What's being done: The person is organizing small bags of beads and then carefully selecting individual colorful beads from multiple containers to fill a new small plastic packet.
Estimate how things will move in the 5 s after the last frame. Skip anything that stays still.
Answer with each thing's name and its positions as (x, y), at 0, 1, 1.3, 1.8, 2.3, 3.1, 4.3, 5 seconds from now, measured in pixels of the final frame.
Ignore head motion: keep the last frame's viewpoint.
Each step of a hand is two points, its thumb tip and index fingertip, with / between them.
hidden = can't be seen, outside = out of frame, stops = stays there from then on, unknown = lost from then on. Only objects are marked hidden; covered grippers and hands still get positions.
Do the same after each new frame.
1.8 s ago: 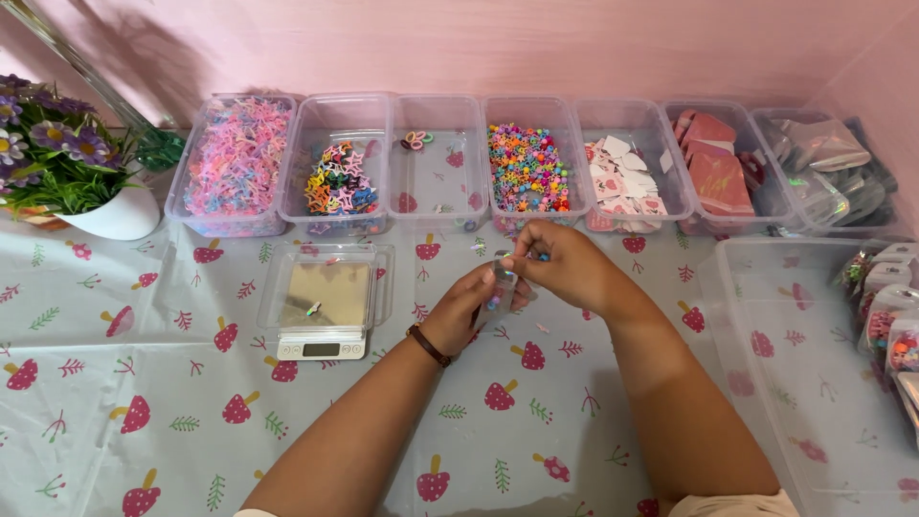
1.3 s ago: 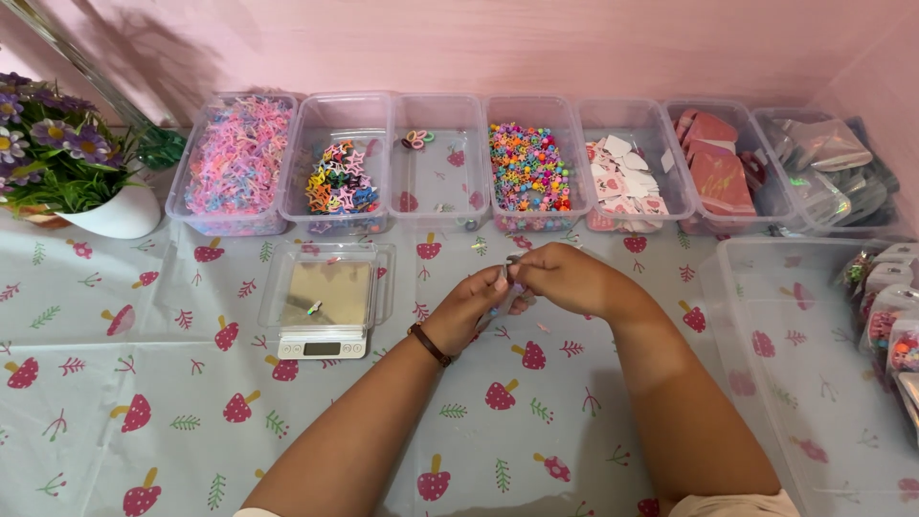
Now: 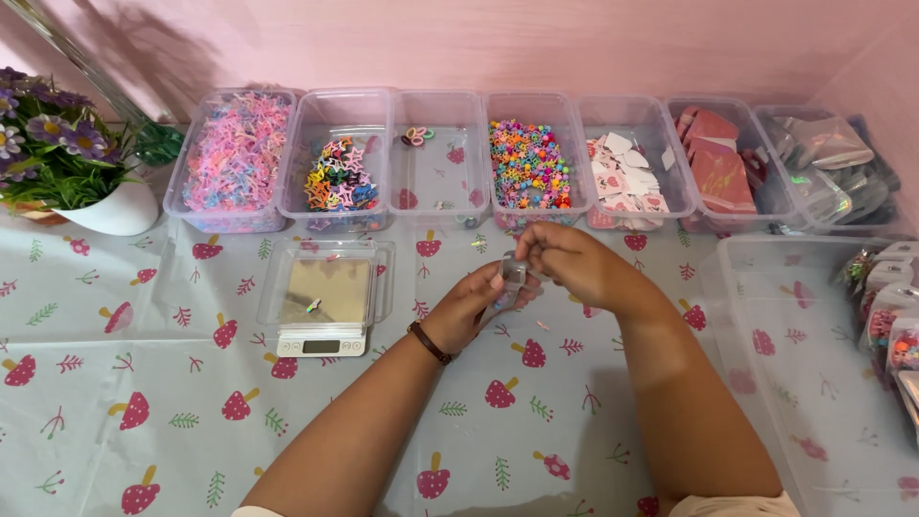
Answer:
small holographic plastic packet: (510, 284) (509, 287) (507, 287) (502, 293) (501, 289) (501, 290) (499, 307) (491, 296)
left hand: (504, 274)/(529, 262) (502, 272)/(530, 268) (506, 272)/(533, 266) (491, 266)/(528, 271) (486, 261)/(528, 275) (489, 263)/(520, 270) (498, 277)/(531, 299) (484, 266)/(518, 286)
right hand: (556, 266)/(520, 266) (514, 264)/(507, 287) (520, 287)/(521, 304) (554, 270)/(508, 263) (512, 237)/(513, 234) (533, 277)/(494, 270) (516, 292)/(513, 291) (514, 285)/(495, 283)

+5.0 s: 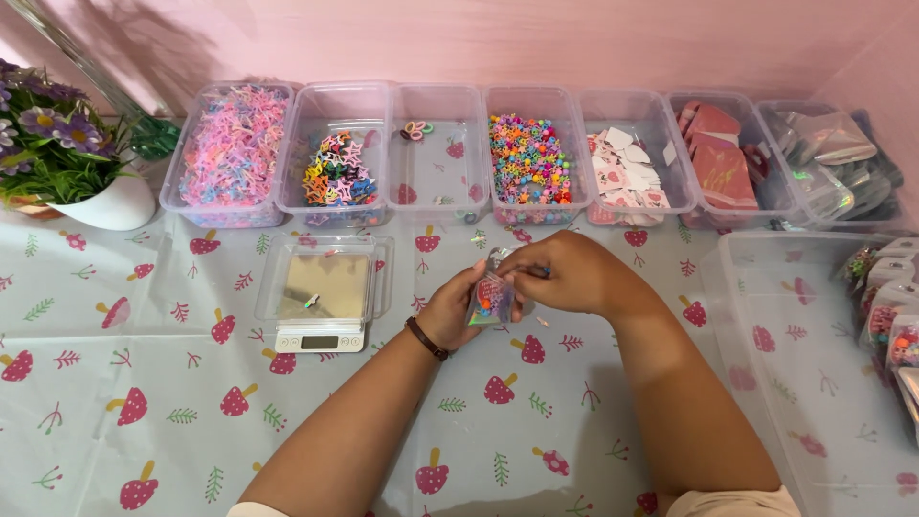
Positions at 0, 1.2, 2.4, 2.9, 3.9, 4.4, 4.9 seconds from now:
small blue bead: hidden (507, 486) (497, 384) (505, 279) hidden hidden hidden
left hand: (484, 262)/(518, 283) (464, 243)/(514, 268) (457, 246)/(517, 253) (461, 254)/(511, 263) (484, 260)/(519, 289) (470, 250)/(518, 277) (473, 249)/(522, 276)
right hand: (514, 282)/(495, 280) (524, 270)/(511, 270) (505, 392)/(500, 376) (514, 289)/(505, 283) (525, 304)/(511, 303) (527, 283)/(491, 268) (558, 171)/(544, 160)

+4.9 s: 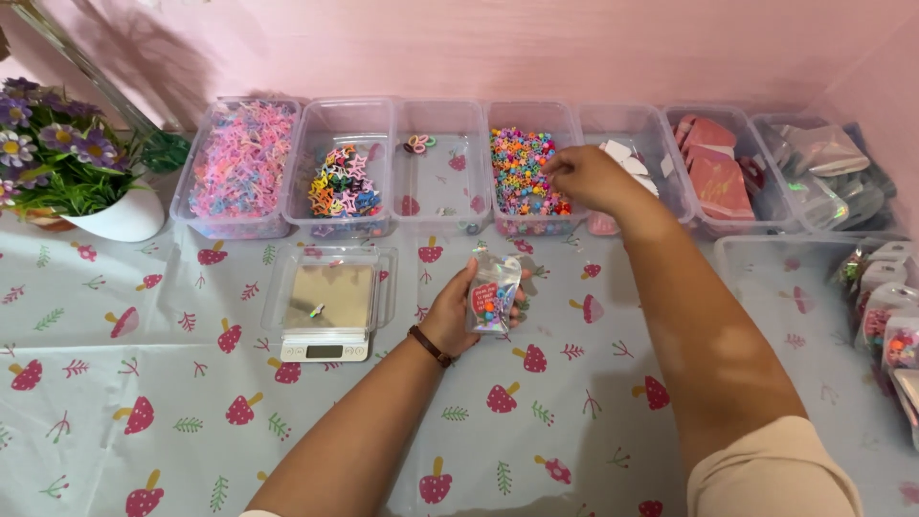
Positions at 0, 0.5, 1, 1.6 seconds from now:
right hand: (558, 182)/(544, 171) (503, 204)/(506, 177) (527, 159)/(520, 162) (540, 158)/(523, 159)

